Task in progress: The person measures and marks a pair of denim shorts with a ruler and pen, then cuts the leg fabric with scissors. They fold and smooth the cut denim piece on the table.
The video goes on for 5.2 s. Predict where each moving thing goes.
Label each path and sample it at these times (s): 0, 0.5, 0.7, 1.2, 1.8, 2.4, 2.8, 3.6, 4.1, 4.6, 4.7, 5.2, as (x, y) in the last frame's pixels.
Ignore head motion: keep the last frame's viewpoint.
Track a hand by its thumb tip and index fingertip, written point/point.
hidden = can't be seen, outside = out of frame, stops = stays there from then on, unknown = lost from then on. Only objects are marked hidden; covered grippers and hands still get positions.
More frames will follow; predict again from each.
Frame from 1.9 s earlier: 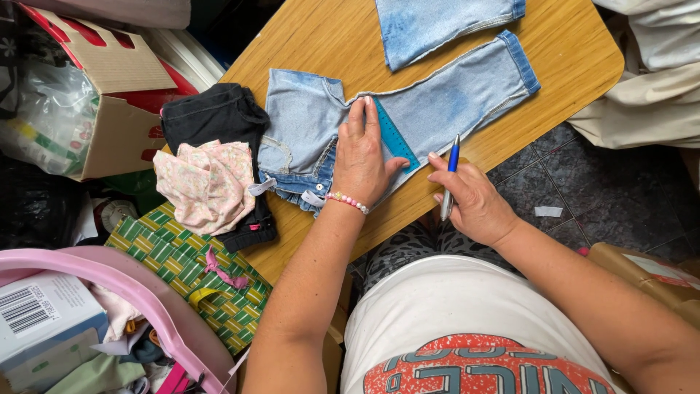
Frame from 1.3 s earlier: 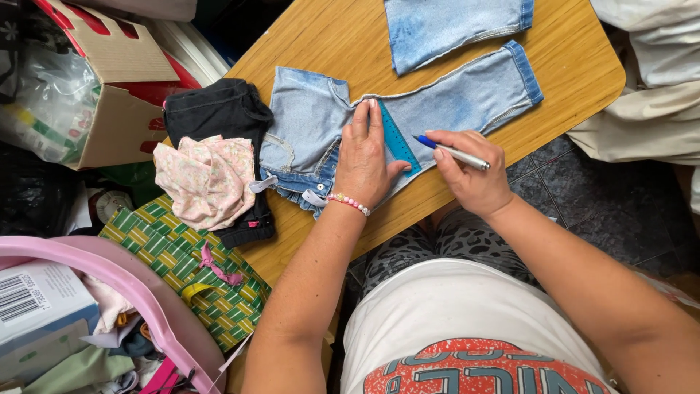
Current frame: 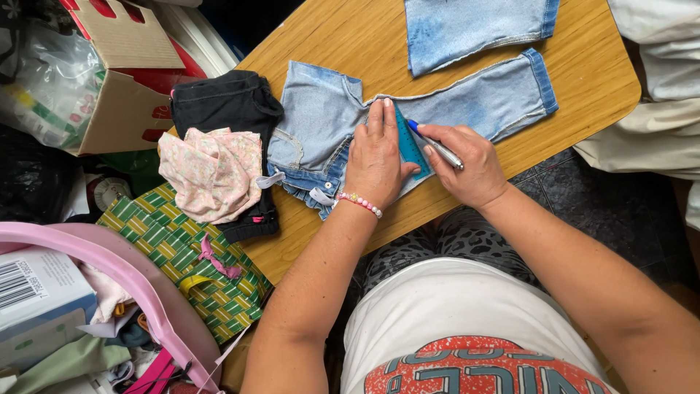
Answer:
light blue denim pants: (380, 132) (380, 132) (380, 132) (380, 132) (380, 132) (380, 132) (380, 132) (350, 161) (350, 164) (336, 182) (335, 184) (322, 204)
teal plastic ruler: (407, 140) (407, 141) (406, 141) (407, 141) (408, 141) (371, 122) (375, 46) stops
blue and silver pen: (435, 144) (467, 200) (465, 173) (428, 127) (429, 108) (451, 23) (449, 25) (470, 30) stops
left hand: (414, 174)/(388, 102) (415, 174)/(388, 102) (415, 174)/(388, 102) (414, 173)/(387, 101) (415, 174)/(388, 102) (361, 112)/(346, 85) (372, 40)/(345, 23) (378, 145)/(357, 131) (371, 153)/(360, 139) (362, 159)/(355, 160) (359, 163)/(356, 162) (340, 179)/(344, 177)
right hand: (426, 144)/(418, 129) (456, 197)/(451, 190) (454, 171)/(448, 160) (418, 126)/(409, 114) (415, 106)/(410, 98) (471, 32)/(467, 14) (462, 42)/(468, 38) (384, 132)/(381, 128) (376, 148)/(374, 139) (381, 166)/(376, 163) (378, 172)/(374, 169) (370, 183)/(359, 182)

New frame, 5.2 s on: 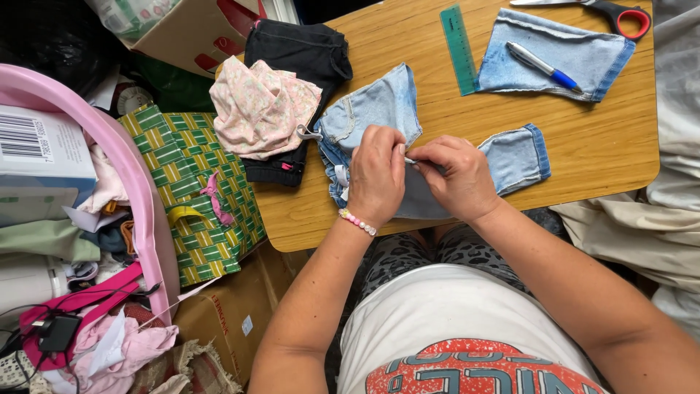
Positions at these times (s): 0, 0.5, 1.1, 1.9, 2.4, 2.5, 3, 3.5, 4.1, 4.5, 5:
light blue denim pants: (396, 147) (404, 151) (410, 146) (416, 149) (417, 158) (417, 159) (422, 165) (424, 167) (420, 146) (411, 149) (413, 149)
red and black scissors: (599, 5) (599, 5) (599, 5) (599, 5) (599, 5) (599, 5) (599, 5) (599, 5) (599, 5) (599, 5) (651, 47)
left hand: (399, 144)/(402, 145) (408, 153)/(418, 152) (422, 162)/(425, 153) (416, 147)/(418, 147) (430, 168)/(420, 156) (433, 169)/(424, 160) (427, 162)/(427, 159) (422, 154)/(423, 152) (453, 182)/(467, 168) (446, 171)/(460, 155) (472, 185)/(478, 145)
right hand: (417, 162)/(410, 156) (422, 161)/(424, 162) (418, 160)/(430, 141) (434, 157)/(433, 153) (438, 158)/(440, 159) (437, 159)/(439, 158) (443, 164)/(443, 156) (446, 174)/(453, 162) (562, 150)/(581, 129) (631, 71)/(635, 63) unknown

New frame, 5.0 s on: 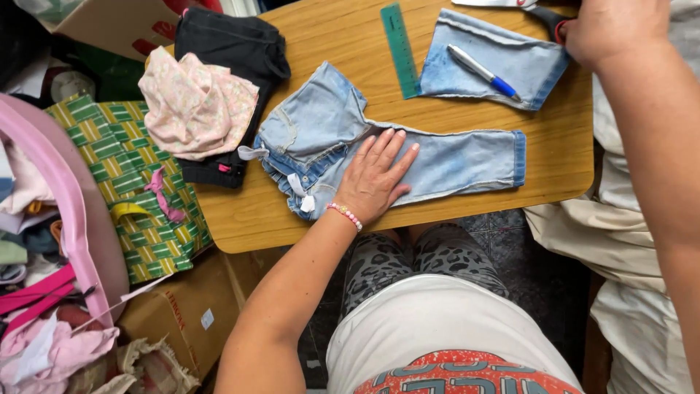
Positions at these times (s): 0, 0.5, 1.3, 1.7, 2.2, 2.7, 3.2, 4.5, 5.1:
red and black scissors: (575, 65) (617, 109) (399, 254) (396, 236) stops
left hand: (413, 188)/(418, 148) (418, 207)/(422, 149) (389, 206)/(385, 209) (389, 210)/(386, 212) stops

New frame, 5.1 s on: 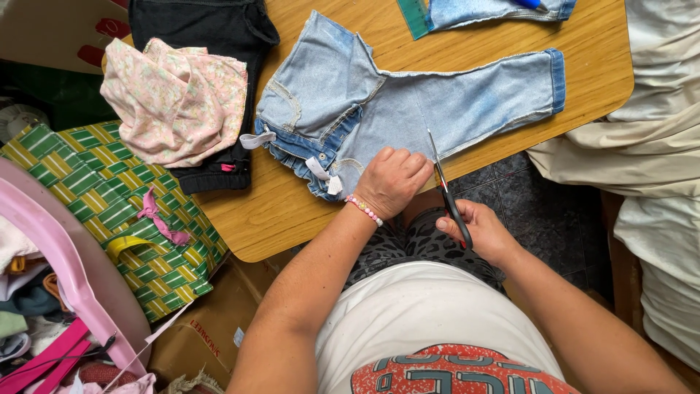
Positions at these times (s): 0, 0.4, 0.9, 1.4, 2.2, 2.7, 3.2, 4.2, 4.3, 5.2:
red and black scissors: (446, 189) (447, 186) (444, 177) (443, 176) (442, 167) (442, 164) (441, 157) (438, 142) stops
left hand: (431, 166)/(424, 168) (431, 166)/(424, 168) (430, 166)/(426, 167) (430, 165)/(425, 167) (429, 166)/(425, 169) (430, 167)/(426, 169) (432, 170)/(425, 171) (429, 170)/(425, 172) (429, 170)/(424, 173) (407, 82)/(401, 67)
right hand: (435, 222)/(447, 229) (435, 217)/(445, 224) (432, 210)/(444, 215) (433, 209)/(447, 218) (434, 198)/(449, 210) (435, 197)/(451, 211) (434, 189)/(451, 203) (428, 173)/(445, 189) (429, 173)/(446, 189) (433, 177)/(452, 186)

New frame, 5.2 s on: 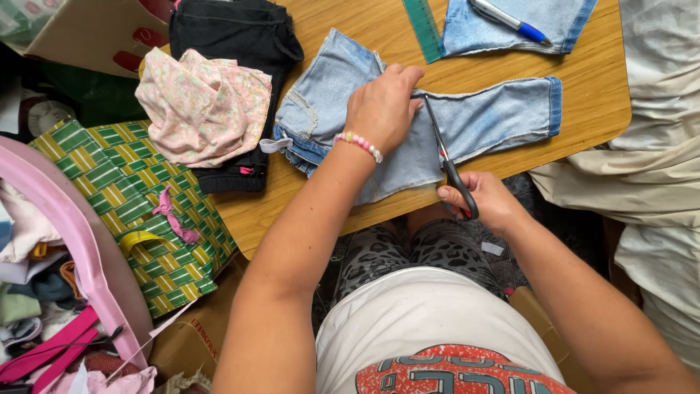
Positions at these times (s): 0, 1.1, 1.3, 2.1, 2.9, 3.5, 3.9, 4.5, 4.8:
light blue denim pants: (385, 126) (385, 131) (385, 130) (387, 130) (360, 133) (353, 126) (346, 138) (381, 150) (379, 192)
red and black scissors: (446, 159) (445, 155) (446, 153) (442, 147) (557, 30) outside stops
left hand: (417, 102)/(412, 89) (425, 110)/(408, 117) (425, 110)/(408, 115) (424, 111)/(410, 116) (392, 104)/(394, 68) (363, 147)/(356, 138) (376, 149)/(358, 128) (385, 201)/(331, 139) (374, 195)/(361, 179)
right hand: (437, 192)/(454, 202) (443, 192)/(454, 199) (444, 192)/(462, 198) (431, 182)/(457, 190) (527, 98)/(547, 93) (455, 46)/(452, 37) (383, 137)/(376, 126) (376, 193)/(355, 197) (384, 187)/(369, 174)

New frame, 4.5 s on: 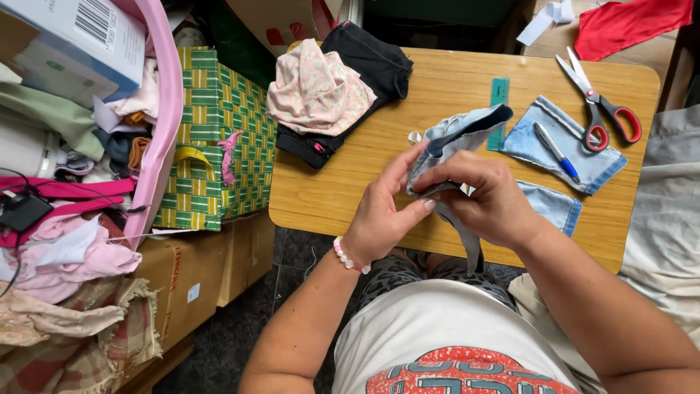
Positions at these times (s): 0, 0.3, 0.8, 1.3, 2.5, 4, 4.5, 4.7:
light blue denim pants: (451, 164) (432, 193) (425, 179) (429, 192) (448, 185) (436, 189) (436, 183) (440, 180)
left hand: (432, 201)/(423, 141) (426, 193)/(426, 177) (433, 189)/(429, 187) (435, 197)/(429, 191) (438, 197)/(441, 196) (421, 180)/(423, 172) (415, 158)/(422, 156) (407, 156)/(414, 159)
right hand: (429, 194)/(417, 185) (435, 192)/(434, 176) (453, 179)/(444, 165) (443, 192)/(443, 183) (452, 202)/(453, 193) (480, 174)/(482, 164) (477, 178)/(475, 163) (476, 184)/(475, 163)

